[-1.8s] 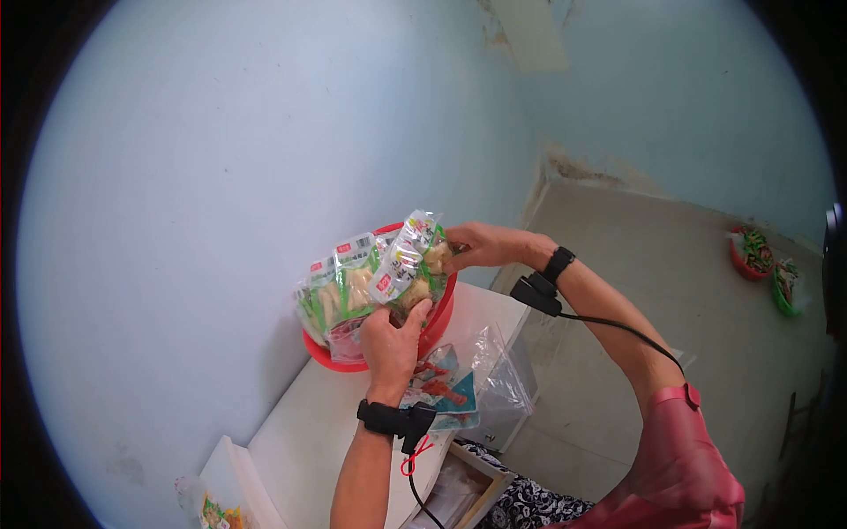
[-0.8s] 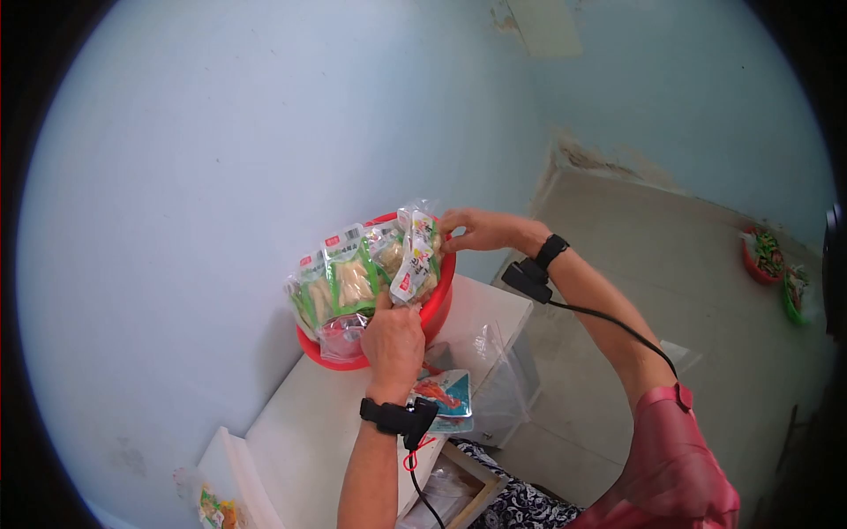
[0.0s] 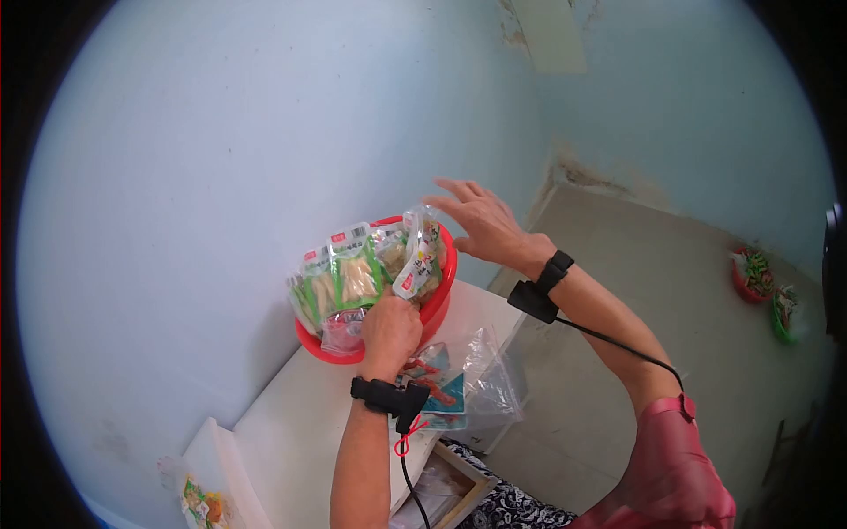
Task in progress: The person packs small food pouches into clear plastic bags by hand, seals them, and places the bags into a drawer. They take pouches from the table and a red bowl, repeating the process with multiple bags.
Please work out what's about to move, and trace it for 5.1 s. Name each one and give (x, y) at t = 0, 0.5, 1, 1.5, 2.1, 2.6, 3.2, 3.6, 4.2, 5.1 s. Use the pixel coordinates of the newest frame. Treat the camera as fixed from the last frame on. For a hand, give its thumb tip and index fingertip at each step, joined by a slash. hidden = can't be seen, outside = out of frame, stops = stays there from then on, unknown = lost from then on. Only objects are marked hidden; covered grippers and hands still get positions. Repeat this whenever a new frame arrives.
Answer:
left hand: (411, 306)/(407, 309) (414, 308)/(407, 306) (406, 321)/(398, 310) (362, 406)/(354, 386) (332, 527)/(327, 516) outside outside outside outside outside
right hand: (454, 234)/(435, 207) (434, 262)/(406, 259) (429, 276)/(413, 273) (442, 269)/(401, 246) (370, 514)/(350, 516) outside outside outside outside (415, 522)/(415, 520)

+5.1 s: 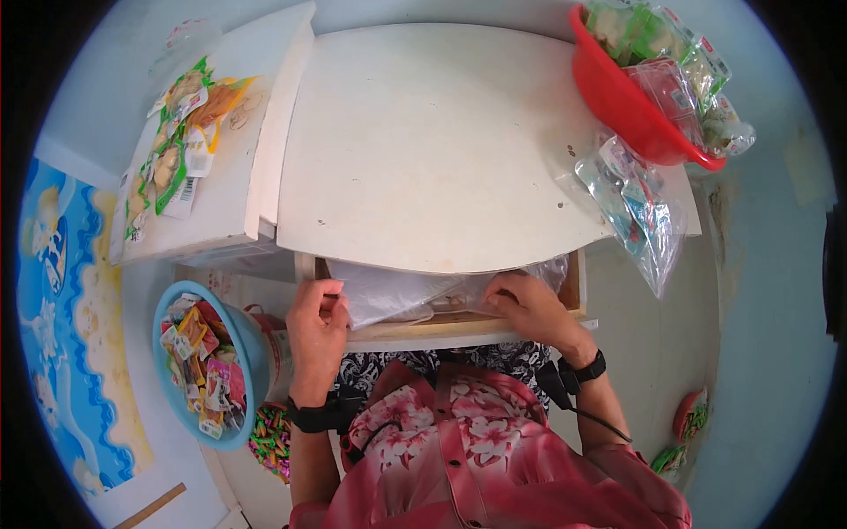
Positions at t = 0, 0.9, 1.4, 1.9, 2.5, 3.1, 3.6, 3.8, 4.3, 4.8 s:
clear zip bag: (443, 291) (533, 288) (451, 221) (436, 200) (478, 173) (458, 175) stops
left hand: (340, 302)/(338, 288) (459, 313)/(454, 277) (326, 238)/(338, 260) (322, 134)/(335, 160) (523, 257)/(519, 230) (476, 214)/(486, 216) (480, 228)/(486, 225) (477, 228)/(484, 224) (479, 226)/(483, 224) (473, 220)/(475, 221)
right hand: (493, 301)/(489, 297) (625, 252)/(604, 252) (564, 131)/(525, 133) (529, 218)/(525, 177) (538, 175)/(561, 137) (501, 231)/(503, 212) (505, 229)/(504, 213) (505, 228)/(505, 214) (507, 227)/(505, 219) (510, 238)/(501, 227)

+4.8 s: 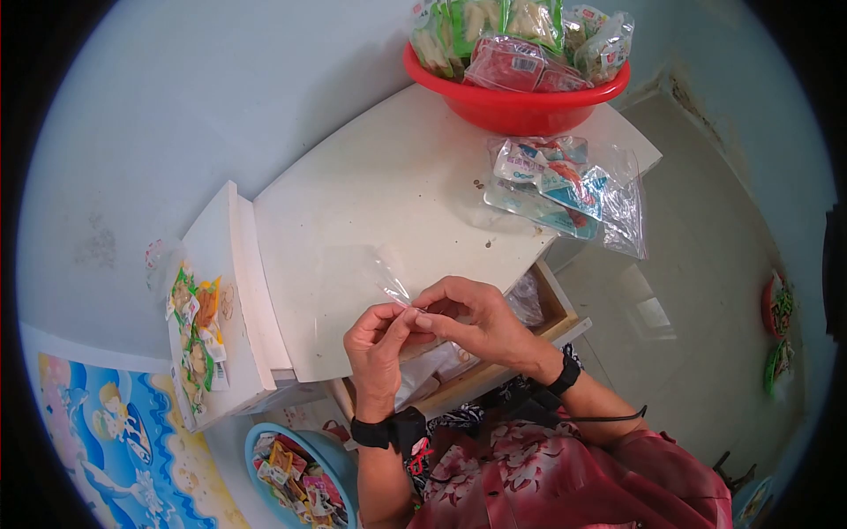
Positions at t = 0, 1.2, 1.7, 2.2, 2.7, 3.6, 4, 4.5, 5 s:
clear zip bag: (368, 288) (357, 304) (359, 304) (362, 304) (361, 298) (368, 299) (384, 327) (350, 341) (338, 370)
left hand: (404, 312)/(408, 310) (421, 326)/(415, 317) (415, 325)/(413, 326) (417, 324)/(418, 322) (418, 322)/(418, 324) (407, 330)/(410, 332) (388, 365)/(389, 362) (386, 385)/(331, 347) (376, 370)/(341, 344)
right hand: (424, 319)/(419, 310) (426, 311)/(426, 312) (428, 325)/(431, 318) (428, 323)/(432, 315) (427, 321)/(432, 315) (436, 309)/(440, 288) (436, 302)/(439, 288) (425, 301)/(426, 288) (401, 349)/(398, 313)

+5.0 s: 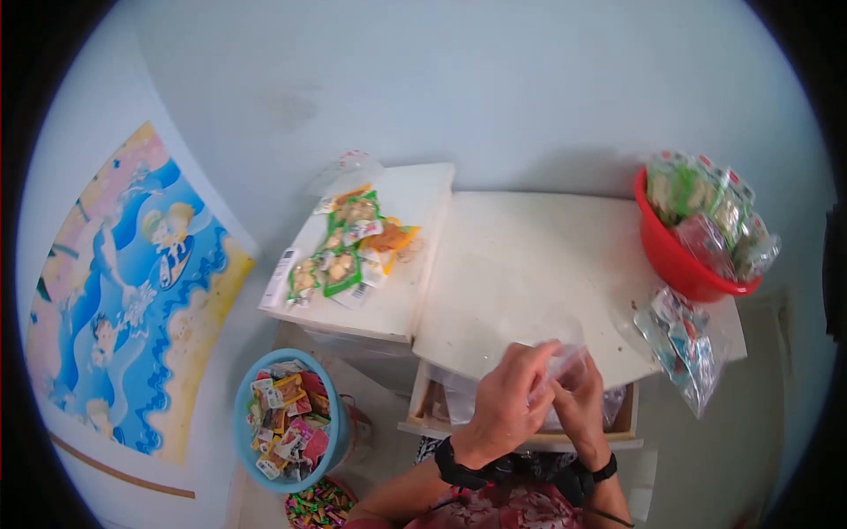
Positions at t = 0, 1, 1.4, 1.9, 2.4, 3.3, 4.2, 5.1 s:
clear zip bag: (556, 357) (517, 333) (534, 327) (558, 312) (558, 312) (553, 319) (538, 333) (550, 335)
green-edged food pouch: (303, 279) (303, 275) (304, 273) (377, 286) (615, 375) (575, 354) (543, 338) (552, 333)
left hand: (543, 377)/(553, 344) (335, 274)/(312, 250) (311, 293)/(302, 285) (325, 302)/(341, 284) (577, 386)/(581, 375) (547, 335)/(547, 317) (557, 365)/(560, 351) (532, 373)/(536, 355)
right hand: (542, 378)/(556, 352) (571, 341)/(586, 313) (583, 339)/(604, 311) (608, 367)/(624, 350) (576, 405)/(584, 376) (582, 380)/(584, 359) (555, 369)/(551, 355) (565, 358)/(559, 337)

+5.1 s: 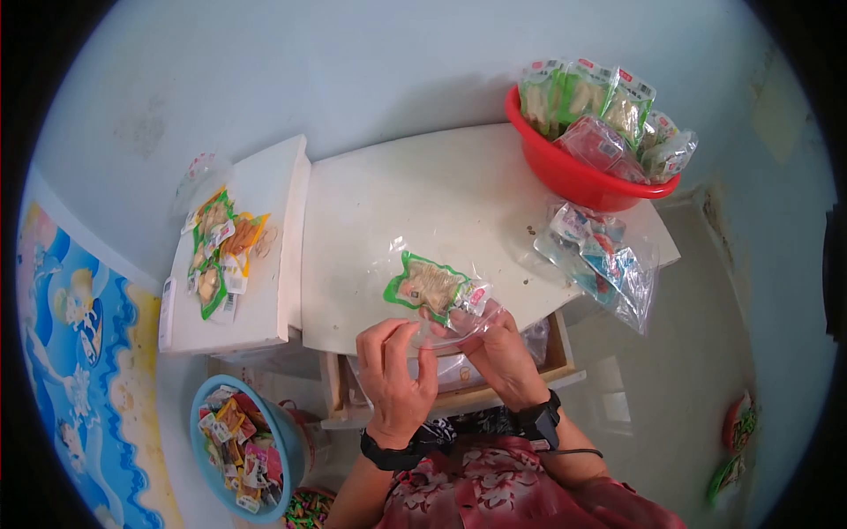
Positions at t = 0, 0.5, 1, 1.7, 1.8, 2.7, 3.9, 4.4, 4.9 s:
clear zip bag: (426, 294) (438, 304) (433, 306) (432, 334) (430, 333) (434, 287) stops
green-edged food pouch: (433, 288) (431, 289) (421, 284) (405, 322) (400, 320) (422, 263) stops
green-edged food pouch: (204, 255) (204, 255) (204, 255) (204, 255) (204, 255) (204, 255) (201, 259) (176, 286) (351, 316)
left hand: (420, 341)/(413, 323) (437, 368)/(442, 358) (461, 374)/(464, 365) (401, 345)/(389, 320) (399, 345)/(390, 322) (389, 324)/(371, 295) (186, 291)/(183, 275) (144, 303)/(146, 293) (448, 429)/(468, 412)
right hand: (457, 313)/(445, 290) (436, 328)/(433, 301) (442, 310)/(431, 286) (431, 329)/(424, 320) (430, 327)/(427, 330) (468, 291)/(456, 284) (535, 327)/(528, 322) (526, 337)/(523, 327) (475, 429)/(470, 399)

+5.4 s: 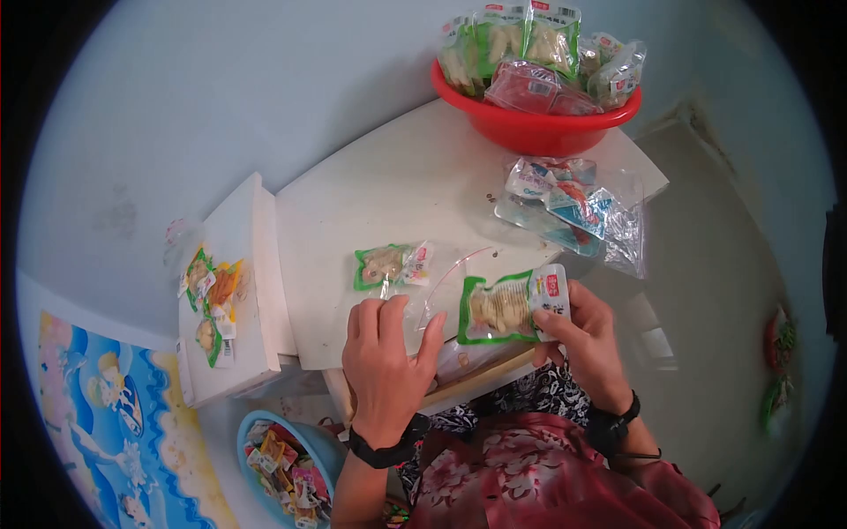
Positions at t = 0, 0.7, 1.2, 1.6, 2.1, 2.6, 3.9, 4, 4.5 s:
clear zip bag: (404, 284) (418, 287) (419, 292) (414, 299) (412, 304) (411, 310) (423, 293) stops
green-edged food pouch: (392, 264) (383, 266) (380, 270) (370, 280) (365, 281) stops
green-edged food pouch: (511, 305) (406, 296) (385, 314) (372, 320) (374, 325) (377, 334) (391, 325) stops
green-edged food pouch: (209, 336) (209, 336) (209, 336) (209, 336) (209, 336) (209, 336) (208, 335) (207, 331) (156, 361)
left hand: (427, 315)/(409, 301) (452, 324)/(451, 320) (437, 341)/(434, 328) (437, 345)/(436, 333) (329, 334)/(316, 312) (356, 322)/(332, 293) (224, 347)/(195, 323) (224, 345)/(198, 322) (162, 373)/(157, 366)
right hand: (540, 312)/(536, 304) (437, 304)/(441, 314) (425, 322)/(437, 328) (413, 329)/(432, 328) (406, 308)/(408, 298) (407, 308)/(398, 298) (473, 268)/(467, 262) stops

